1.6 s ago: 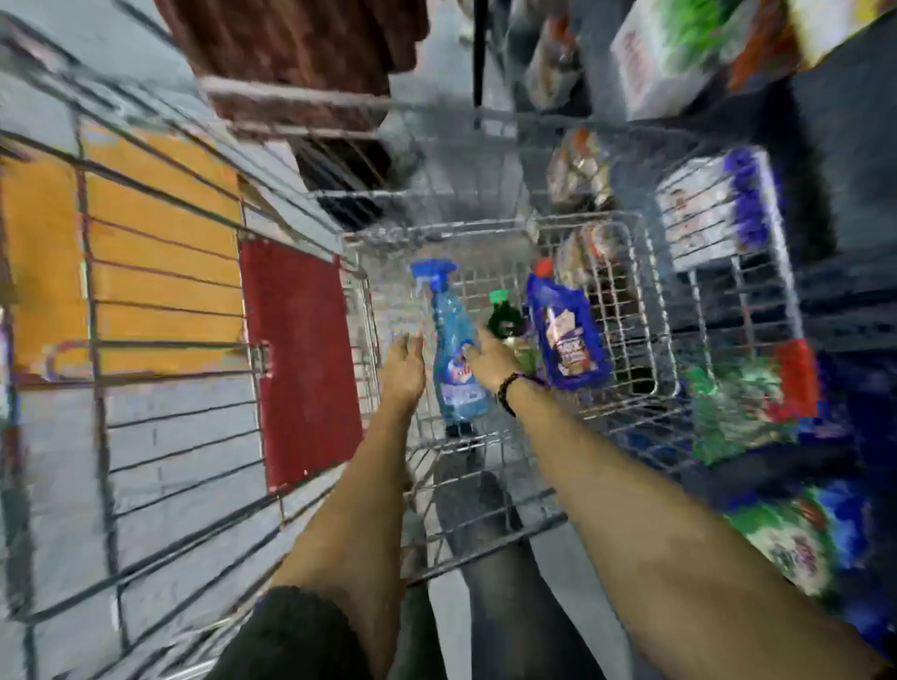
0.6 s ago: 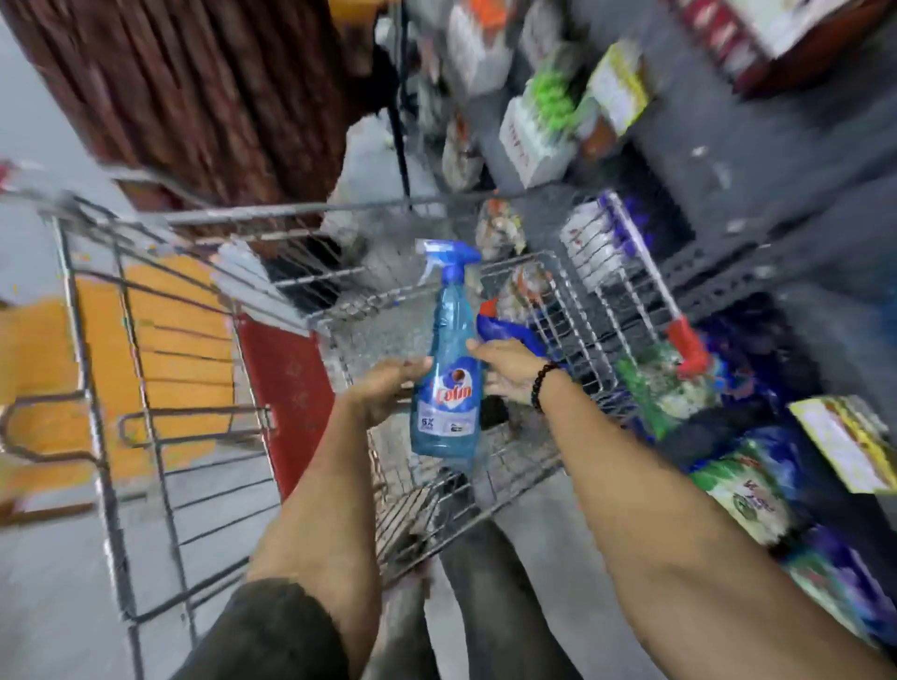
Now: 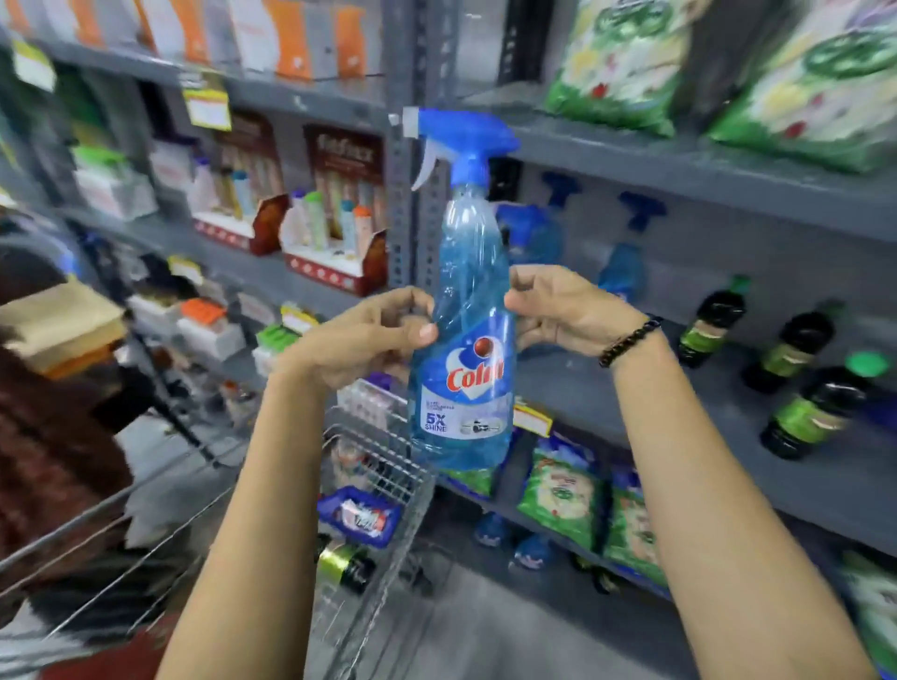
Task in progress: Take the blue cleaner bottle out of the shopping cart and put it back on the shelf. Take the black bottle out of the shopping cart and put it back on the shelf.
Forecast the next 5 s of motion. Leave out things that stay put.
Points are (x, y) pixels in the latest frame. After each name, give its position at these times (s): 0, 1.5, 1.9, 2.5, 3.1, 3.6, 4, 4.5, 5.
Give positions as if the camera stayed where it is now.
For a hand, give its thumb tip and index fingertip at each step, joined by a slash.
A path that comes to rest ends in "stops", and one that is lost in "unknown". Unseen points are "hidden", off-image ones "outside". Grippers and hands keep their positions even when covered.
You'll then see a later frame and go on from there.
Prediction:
blue Colin spray bottle: (465, 308) (618, 319) stops
black bottle with green cap: (341, 564) (341, 564) (341, 564) (336, 570) (418, 406) (739, 380) (725, 383) stops
left hand: (437, 339)/(434, 319) (403, 476)/(406, 470) (299, 547)/(304, 552) (316, 565)/(332, 564) (389, 399)/(421, 411) (718, 360)/(744, 367) (704, 370)/(711, 357) (673, 392)/(671, 378) (414, 432)/(424, 429)
right hand: (501, 304)/(484, 298) (435, 435)/(435, 431) (328, 505)/(341, 513) (346, 550)/(357, 562) (435, 408)/(425, 405) (756, 402)/(747, 373) (738, 407)/(741, 381) (717, 423)/(732, 423) (451, 421)/(455, 411)

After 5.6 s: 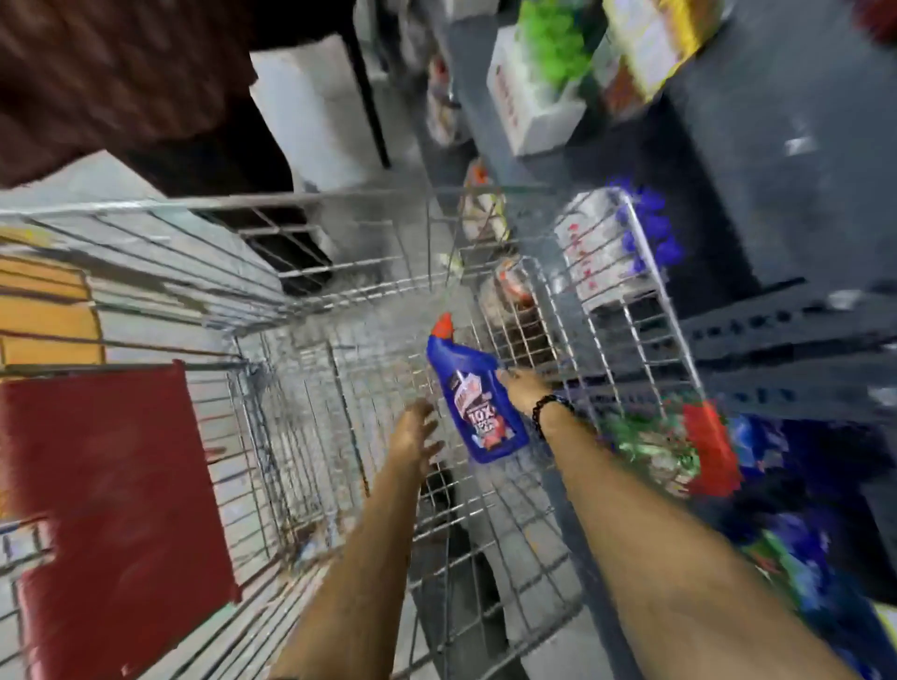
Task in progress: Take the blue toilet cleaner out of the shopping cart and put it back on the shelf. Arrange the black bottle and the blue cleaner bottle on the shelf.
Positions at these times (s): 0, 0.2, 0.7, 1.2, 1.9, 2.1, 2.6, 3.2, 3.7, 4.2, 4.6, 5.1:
blue Harpic toilet cleaner bottle: (476, 395) (474, 397) (493, 416) hidden hidden hidden hidden hidden hidden hidden hidden hidden
left hand: (430, 401)/(444, 400) (435, 397)/(451, 399) (460, 387)/(459, 400) unknown
right hand: (498, 370)/(500, 382) (485, 371)/(491, 387) (512, 387)/(510, 397) unknown

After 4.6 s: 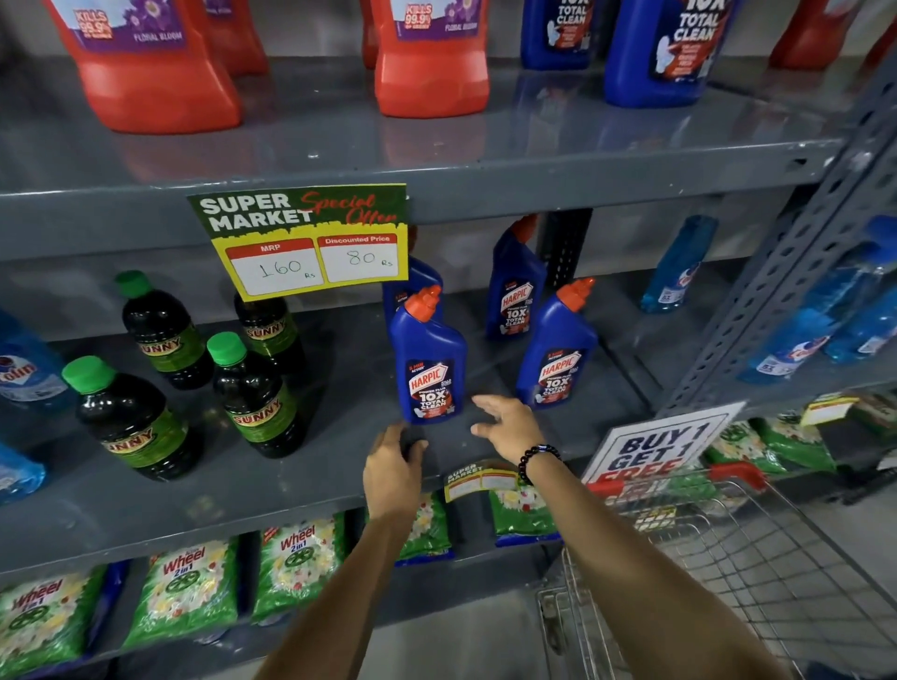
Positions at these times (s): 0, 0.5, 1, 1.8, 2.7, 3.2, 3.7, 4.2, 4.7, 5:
blue Harpic toilet cleaner bottle: (556, 349) (556, 349) (555, 343) (552, 342) (573, 341) stops
left hand: (422, 442)/(410, 427) (524, 420)/(507, 398) (532, 394)/(517, 392) (530, 392)/(518, 389) (328, 494)/(336, 484) (212, 487)/(212, 463) (178, 474)/(123, 451) (184, 459)/(146, 443) (181, 462)/(144, 447) (161, 494)/(118, 465)
right hand: (473, 431)/(476, 399) (554, 408)/(578, 394) (551, 394)/(562, 381) (551, 393)/(560, 380) (426, 457)/(439, 439) (256, 458)/(302, 420) (238, 452)/(287, 419) (238, 450)/(285, 421) (237, 451)/(285, 417) (252, 475)/(322, 418)

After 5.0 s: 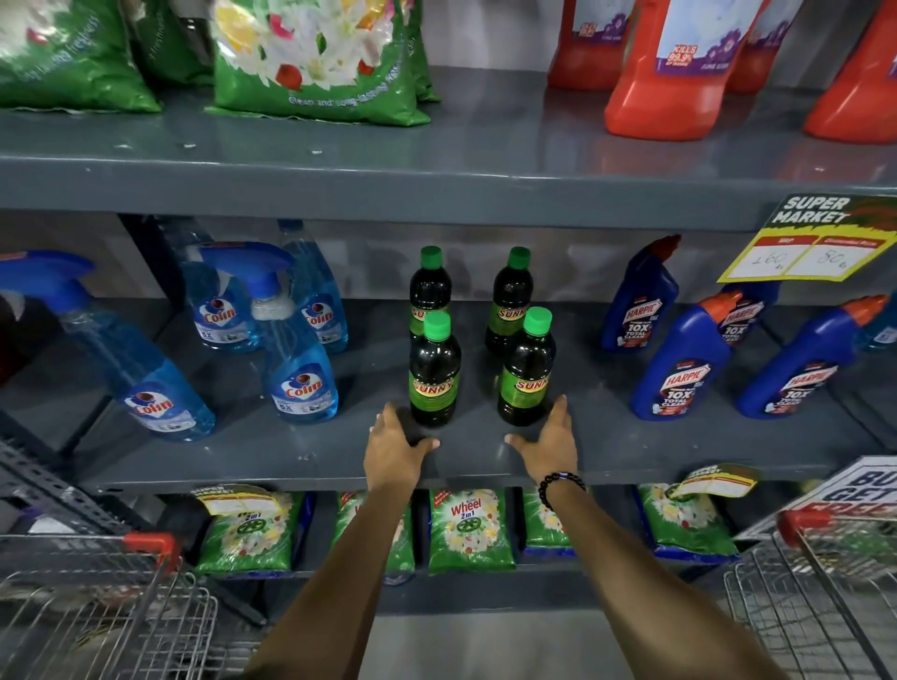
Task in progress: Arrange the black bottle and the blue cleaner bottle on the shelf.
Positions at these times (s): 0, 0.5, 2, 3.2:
left hand: (437, 439)/(396, 409) (241, 474)/(220, 462) (172, 438)/(167, 403) (177, 438)/(177, 409)
right hand: (506, 438)/(563, 398) (352, 470)/(389, 434) (301, 430)/(313, 404) (297, 428)/(317, 404)

